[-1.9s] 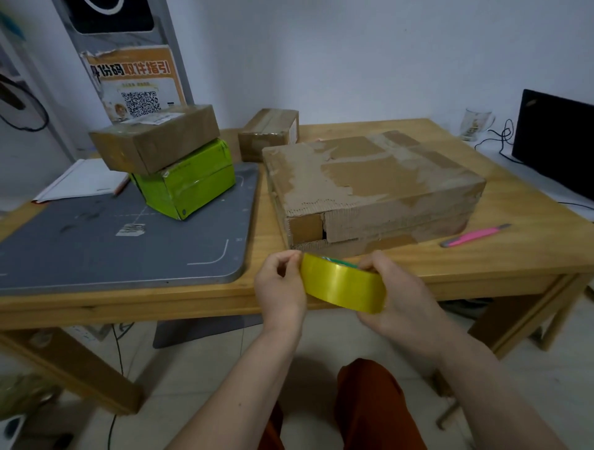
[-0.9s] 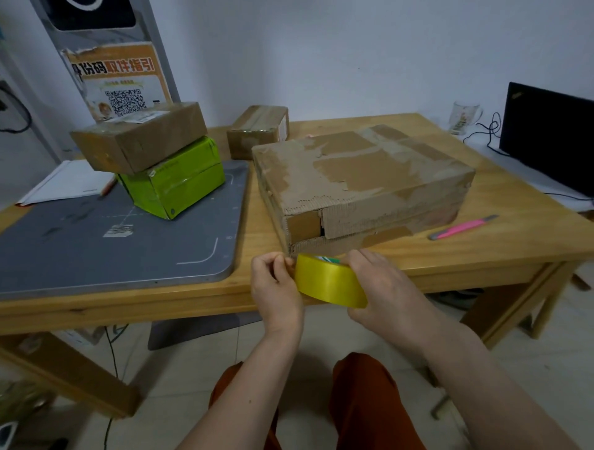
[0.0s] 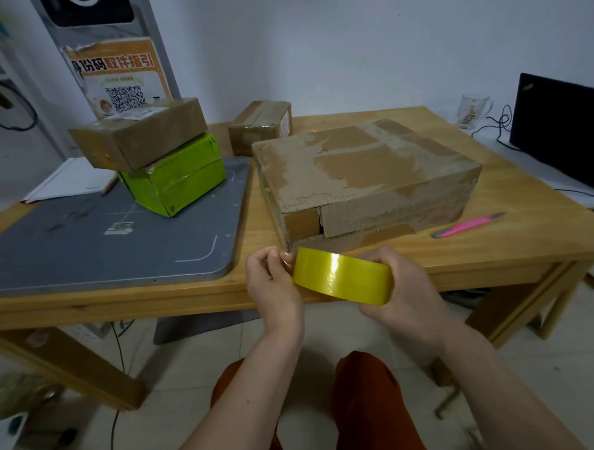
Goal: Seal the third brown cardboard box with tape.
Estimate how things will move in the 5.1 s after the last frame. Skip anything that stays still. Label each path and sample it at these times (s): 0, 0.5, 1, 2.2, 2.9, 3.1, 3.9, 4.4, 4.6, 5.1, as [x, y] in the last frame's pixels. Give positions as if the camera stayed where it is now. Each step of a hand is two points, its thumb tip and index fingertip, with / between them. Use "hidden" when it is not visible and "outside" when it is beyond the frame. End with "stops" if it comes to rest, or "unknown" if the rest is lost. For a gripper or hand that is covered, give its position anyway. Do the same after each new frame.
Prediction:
yellow packing tape roll: [343, 276] [344, 276] [355, 277] [349, 263] [346, 257] [344, 256] [340, 255] [339, 263] [338, 272] [330, 268]
left hand: [269, 253]/[280, 252] [258, 226]/[268, 226] [264, 253]/[274, 247] [327, 181]/[329, 178] [322, 181]/[326, 178] [322, 184]/[325, 181] [315, 189]/[323, 180] [325, 204]/[322, 178] [326, 204]/[321, 177] [327, 214]/[312, 178]
right hand: [352, 305]/[354, 267] [338, 318]/[349, 265] [358, 315]/[366, 284] [334, 269]/[352, 263] [327, 261]/[345, 255] [325, 259]/[343, 253] [324, 259]/[339, 250] [324, 272]/[341, 261] [323, 276]/[339, 269] [316, 283]/[333, 261]

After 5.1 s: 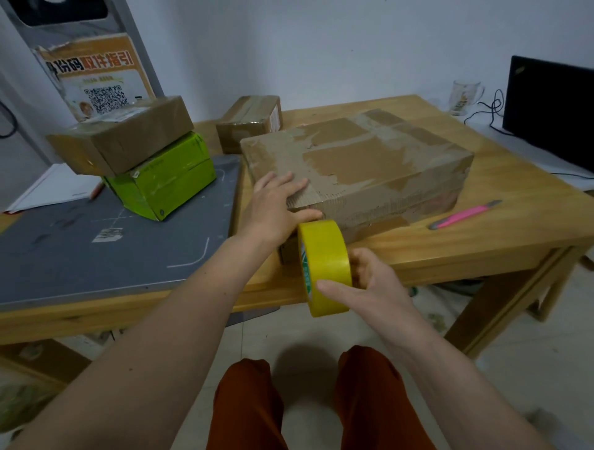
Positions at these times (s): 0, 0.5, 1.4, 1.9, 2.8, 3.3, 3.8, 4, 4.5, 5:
yellow packing tape roll: [325, 267] [337, 261] [336, 251] [386, 217] [402, 190] [427, 148] outside outside outside outside
large worn brown cardboard box: [355, 178] [355, 178] [353, 175] [347, 163] [340, 154] [331, 143] [329, 148] [312, 147] [300, 140] [305, 142]
left hand: [320, 211]/[303, 173] [319, 210]/[304, 175] [269, 164]/[254, 160] [313, 163]/[278, 159] [275, 129]/[261, 137] [256, 141]/[263, 152] [283, 221]/[301, 218] [241, 152]/[224, 156] [310, 88]/[270, 12] [306, 89]/[260, 18]
right hand: [311, 284]/[327, 260] [341, 241]/[337, 242] [329, 275]/[332, 251] [393, 236]/[389, 213] [410, 193]/[436, 176] [439, 154]/[457, 141] outside outside outside outside

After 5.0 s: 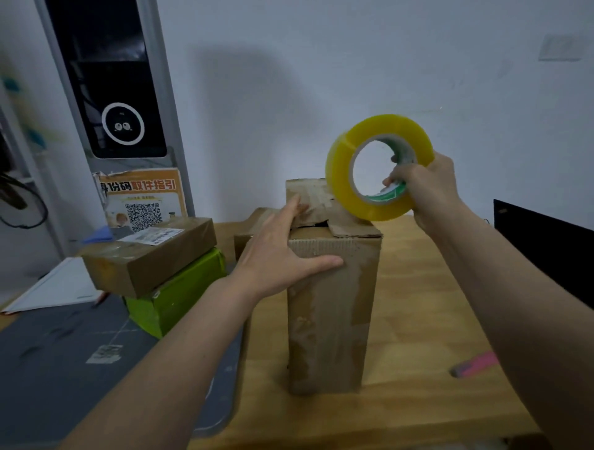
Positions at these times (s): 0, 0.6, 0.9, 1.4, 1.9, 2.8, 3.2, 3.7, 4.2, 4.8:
yellow packing tape roll: [380, 168] [390, 179] [387, 177] [389, 176] [404, 181] [406, 218] [399, 216] [399, 220] [398, 223] [404, 235]
large worn brown cardboard box: [331, 289] [330, 288] [330, 288] [329, 288] [331, 288] [325, 289] [319, 287] stops
left hand: [342, 259]/[300, 190] [338, 260]/[307, 197] [336, 258]/[315, 211] [330, 259]/[309, 209] [333, 261]/[310, 209] [332, 258]/[314, 227] [336, 264]/[298, 208] [363, 269]/[340, 210] [361, 262]/[338, 208] [374, 240]/[362, 206]
right hand: [387, 180]/[392, 159] [400, 178]/[401, 159] [400, 174]/[399, 150] [383, 195]/[390, 180] [405, 195]/[412, 180] [400, 231]/[409, 218] [394, 229]/[402, 218] [393, 231]/[400, 222] [390, 237]/[397, 228] [394, 252]/[402, 242]

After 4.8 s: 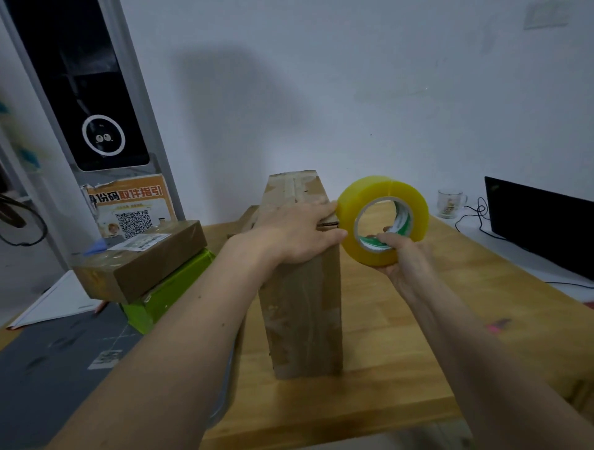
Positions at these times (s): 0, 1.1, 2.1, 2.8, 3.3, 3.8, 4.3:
yellow packing tape roll: [382, 221] [274, 283] [337, 272] [374, 266] [405, 260] [432, 258] [404, 261]
large worn brown cardboard box: [301, 276] [345, 310] [342, 317] [346, 313] [351, 310] [351, 309] [327, 308]
left hand: [348, 228]/[337, 195] [275, 333]/[273, 322] [317, 323]/[288, 296] [339, 318]/[295, 274] [347, 315]/[299, 267] [349, 317]/[301, 270] [320, 313]/[280, 266]
right hand: [374, 238]/[381, 227] [285, 272]/[292, 270] [334, 276]/[346, 278] [373, 273]/[389, 279] [414, 254]/[419, 257] [432, 255]/[438, 258] [403, 269]/[417, 284]

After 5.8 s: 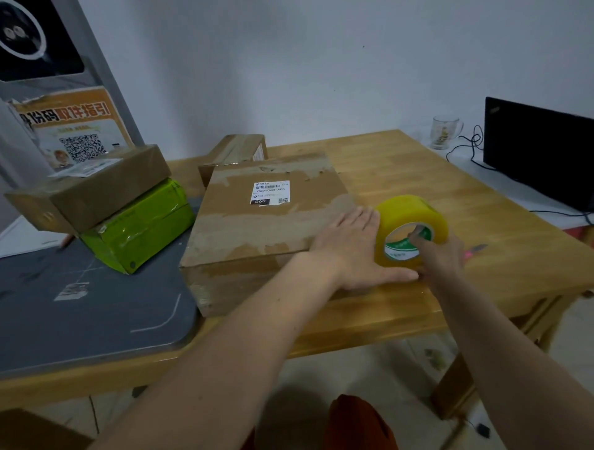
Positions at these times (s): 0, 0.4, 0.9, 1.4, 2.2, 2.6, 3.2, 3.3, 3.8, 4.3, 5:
yellow packing tape roll: [409, 233] [402, 232] [396, 205] [321, 43] [308, 56] [325, 55] [363, 91] [366, 110] [361, 134] [277, 129] [239, 218]
large worn brown cardboard box: [274, 232] [279, 234] [273, 231] [297, 205] [264, 213] [258, 213] [260, 213] [259, 213] [265, 211] [312, 226] [324, 242]
left hand: [413, 273]/[378, 210] [253, 224]/[219, 210] [228, 218]/[202, 211] [245, 164]/[239, 157] [240, 137]/[225, 103] [254, 130]/[237, 105] [258, 130]/[238, 107] [257, 131]/[241, 108] [227, 135]/[242, 144] [224, 229]/[235, 218] [266, 270]/[254, 237]
right hand: [409, 235]/[418, 231] [402, 238]/[415, 239] [368, 218]/[351, 229] [333, 72]/[335, 78] [308, 70]/[324, 92] [325, 73]/[336, 82] [365, 84]/[355, 105] [361, 114]/[352, 128] [324, 153]/[304, 166] [291, 151]/[288, 161] [252, 215]/[260, 222]

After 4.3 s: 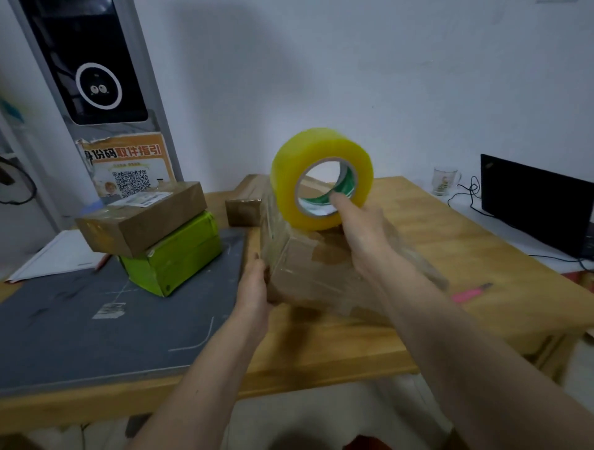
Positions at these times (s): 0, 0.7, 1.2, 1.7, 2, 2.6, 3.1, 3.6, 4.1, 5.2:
yellow packing tape roll: [321, 179] [280, 250] [373, 232] [366, 233] [371, 232] [339, 238] [375, 228] [382, 229] [420, 226] [435, 250]
large worn brown cardboard box: [343, 260] [354, 274] [342, 271] [345, 271] [347, 269] [323, 273] [328, 270] [329, 265] [331, 266] [322, 258]
left hand: [265, 259]/[272, 250] [303, 297]/[290, 268] [310, 295]/[292, 268] [354, 286]/[318, 250] [354, 287]/[308, 237] [331, 282]/[290, 228] [332, 283]/[292, 236] [358, 284]/[319, 236] [357, 288]/[323, 236] [375, 294]/[359, 229]
right hand: [331, 196]/[328, 204] [292, 247]/[296, 254] [378, 226]/[383, 237] [368, 237]/[390, 251] [376, 238]/[397, 254] [354, 240]/[365, 254] [381, 237]/[383, 249] [397, 223]/[402, 234] [435, 215]/[437, 215] [441, 241]/[451, 235]

